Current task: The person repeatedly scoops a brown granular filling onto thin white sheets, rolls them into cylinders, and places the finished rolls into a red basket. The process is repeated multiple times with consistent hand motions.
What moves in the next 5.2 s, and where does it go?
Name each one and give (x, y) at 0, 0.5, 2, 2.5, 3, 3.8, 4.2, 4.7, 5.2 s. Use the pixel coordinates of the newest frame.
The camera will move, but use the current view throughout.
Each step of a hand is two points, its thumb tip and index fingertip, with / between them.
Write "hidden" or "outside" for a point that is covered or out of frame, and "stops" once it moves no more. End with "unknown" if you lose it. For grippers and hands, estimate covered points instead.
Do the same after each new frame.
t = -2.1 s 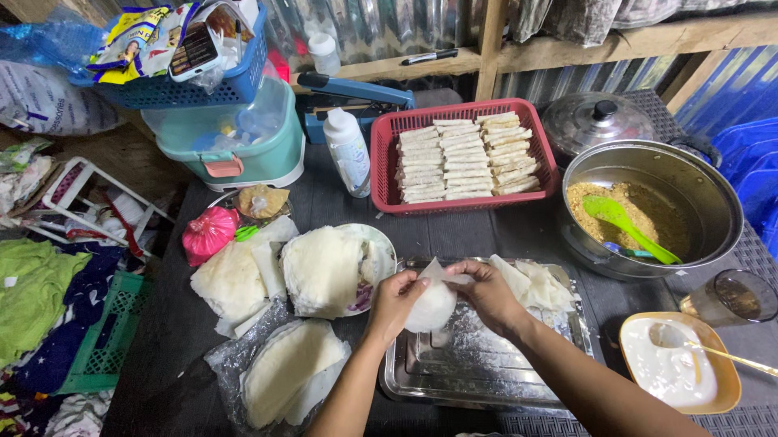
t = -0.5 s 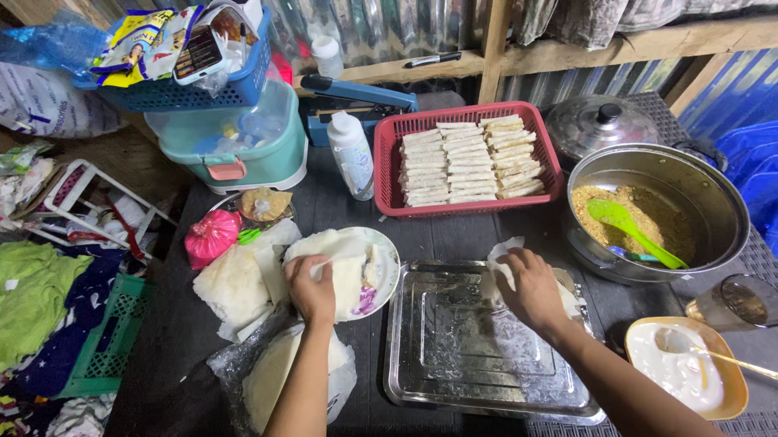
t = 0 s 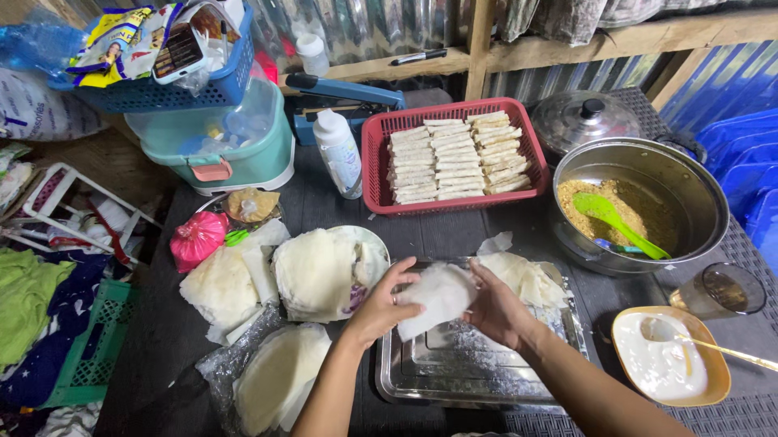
thin white spring roll wrapper: (435, 297) (458, 297) (495, 353) (489, 354) (485, 357) (493, 352) stops
small blue spoon: (611, 245) (611, 245) hidden (607, 234) (614, 228) (524, 334) (492, 353) (497, 349) (604, 217)
left hand: (423, 314)/(413, 263) (435, 302)/(436, 301) (462, 354)/(452, 351) (458, 355)/(444, 345) (442, 391)/(457, 358) (463, 376)/(459, 374) (460, 373)/(458, 371) stops
right hand: (470, 265)/(447, 277) (483, 296)/(477, 288) (623, 235)/(619, 230) (608, 237)/(607, 234) (620, 234)/(617, 230) (546, 337)/(538, 331) (533, 385)/(512, 354) (535, 381)/(519, 354) (633, 222)/(632, 218)

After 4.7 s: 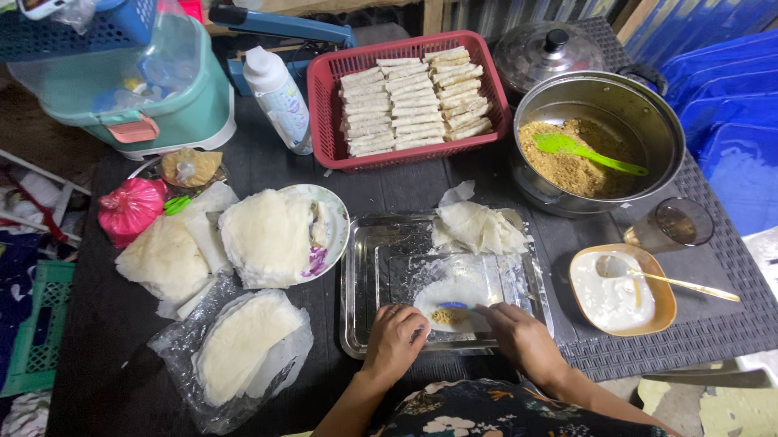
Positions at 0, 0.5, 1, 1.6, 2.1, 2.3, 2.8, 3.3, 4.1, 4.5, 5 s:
small blue spoon: (456, 305) (558, 166) (553, 179) (478, 290) (456, 305) (449, 310) (575, 160) (571, 187) stops
left hand: (426, 329)/(424, 328) (424, 331)/(419, 324) (419, 331)/(417, 323) (433, 330)/(430, 329) (432, 329)/(428, 327) (431, 327)/(426, 327) (433, 327)/(425, 325) (428, 317)/(422, 315) (440, 325)/(442, 305) (437, 328)/(430, 294) (428, 298)/(429, 279)
right hand: (495, 331)/(479, 306) (593, 165)/(593, 161) (577, 176)/(580, 171) (513, 296)/(504, 287) (494, 330)/(478, 307) (488, 334)/(470, 304) (598, 192)/(600, 182) (475, 335)/(468, 313) (461, 328)/(452, 301) (468, 330)/(465, 304) (471, 315)/(458, 299)

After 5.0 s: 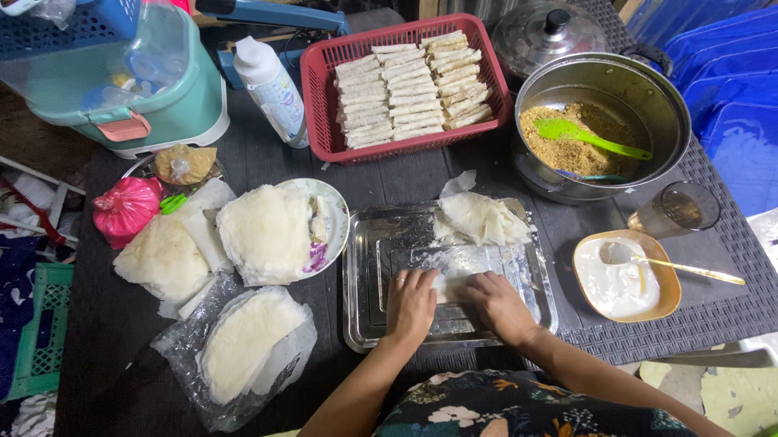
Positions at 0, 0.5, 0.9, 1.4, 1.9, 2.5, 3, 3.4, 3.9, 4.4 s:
thin white spring roll wrapper: (452, 286) (452, 288) (449, 294) (466, 305) (459, 305) (447, 297) (444, 295) (437, 300) (449, 298) (450, 297)
left hand: (431, 291)/(432, 271) (445, 314)/(446, 299) (445, 327)/(445, 308) (455, 331)/(455, 307) (451, 337)/(459, 315) (446, 338)/(452, 314) (441, 319)/(444, 301) (420, 316)/(404, 316) (427, 309)/(419, 300) (452, 338)/(446, 309)
right hand: (476, 306)/(462, 290) (472, 322)/(455, 297) (470, 332)/(455, 305) (491, 313)/(501, 309) (479, 309)/(489, 314) (463, 319)/(467, 311) (452, 330)/(445, 309) (460, 335)/(453, 314) (466, 339)/(458, 314) (469, 341)/(458, 314)

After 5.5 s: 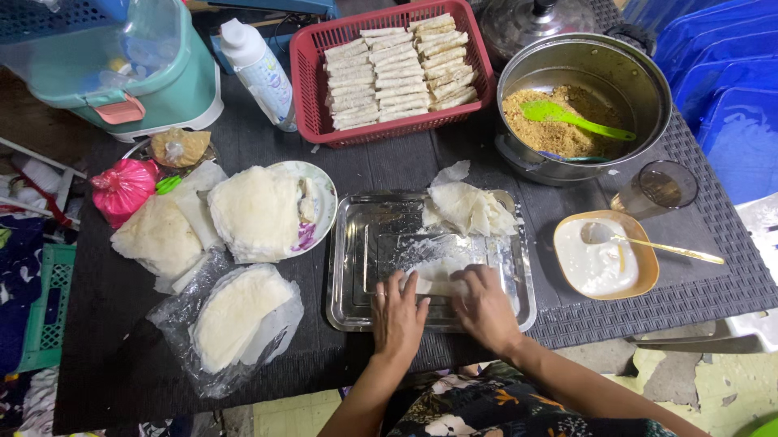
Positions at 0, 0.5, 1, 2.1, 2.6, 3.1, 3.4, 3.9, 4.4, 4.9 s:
left hand: (425, 302)/(410, 276) (418, 290)/(414, 285) (426, 301)/(427, 285) (420, 298)/(427, 279) (432, 307)/(431, 294) (444, 314)/(445, 285) (438, 324)/(433, 305) (409, 303)/(386, 291) (420, 299)/(422, 297) (451, 333)/(432, 296)
right hand: (453, 300)/(449, 277) (462, 297)/(451, 283) (447, 306)/(440, 288) (452, 303)/(436, 283) (451, 305)/(439, 284) (463, 291)/(476, 291) (451, 300)/(452, 285) (447, 327)/(435, 301) (444, 326)/(435, 300) (455, 313)/(450, 277)

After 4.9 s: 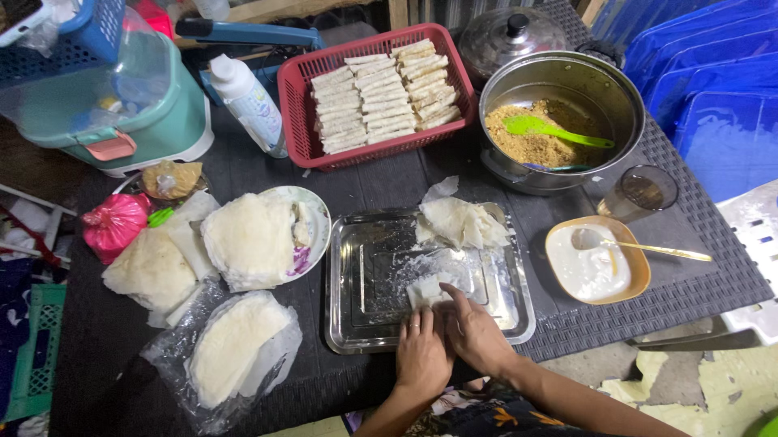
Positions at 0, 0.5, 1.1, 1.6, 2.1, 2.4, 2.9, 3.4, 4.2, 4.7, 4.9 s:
left hand: (450, 344)/(429, 309) (456, 332)/(432, 304) (455, 333)/(434, 305) (456, 336)/(437, 307) (455, 336)/(436, 308) (455, 335)/(437, 309) (454, 336)/(436, 316) (454, 337)/(436, 307) (451, 335)/(435, 309) (436, 326)/(433, 306) (426, 316)/(431, 300)
right hand: (452, 324)/(445, 289) (551, 279)/(556, 260) (488, 299)/(442, 277) (542, 272)/(548, 254) (482, 297)/(444, 274) (468, 310)/(423, 279) (447, 306)/(407, 289) (476, 303)/(439, 278) (464, 316)/(456, 289) (454, 325)/(442, 306) (452, 325)/(440, 307)

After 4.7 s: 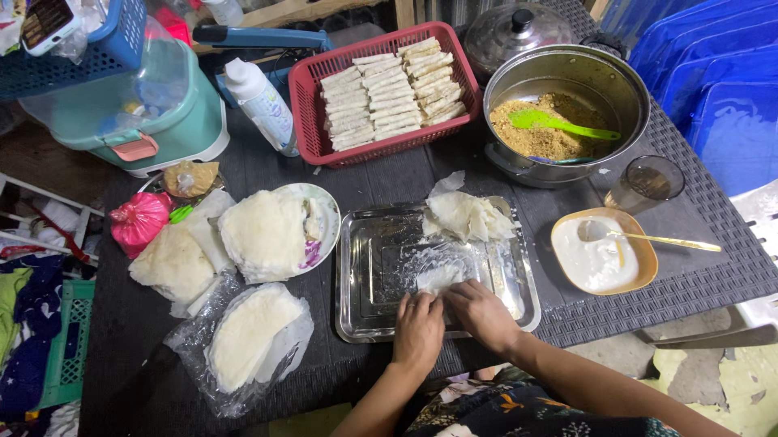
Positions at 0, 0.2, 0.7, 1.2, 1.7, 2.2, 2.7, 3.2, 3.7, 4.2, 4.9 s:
thin white spring roll wrapper: (440, 283) (440, 281) (438, 281) (437, 285) (434, 283) (434, 279) (432, 282) (434, 279) (434, 279) (433, 277) (433, 267)
left hand: (441, 315)/(438, 296) (431, 305)/(436, 290) (431, 306)/(434, 293) (429, 291)/(427, 285) (426, 291)/(425, 291) (425, 291)/(427, 287) (427, 295)/(427, 287) (425, 292)/(426, 283) (424, 288)/(425, 283) (420, 287)/(424, 284) (424, 279)/(427, 276)
right hand: (458, 313)/(446, 295) (455, 313)/(444, 296) (452, 313)/(441, 294) (452, 298)/(443, 287) (454, 301)/(431, 286) (451, 303)/(437, 284) (443, 297)/(434, 280) (453, 296)/(441, 277) (453, 299)/(440, 276) (452, 292)/(439, 272) (453, 290)/(433, 270)

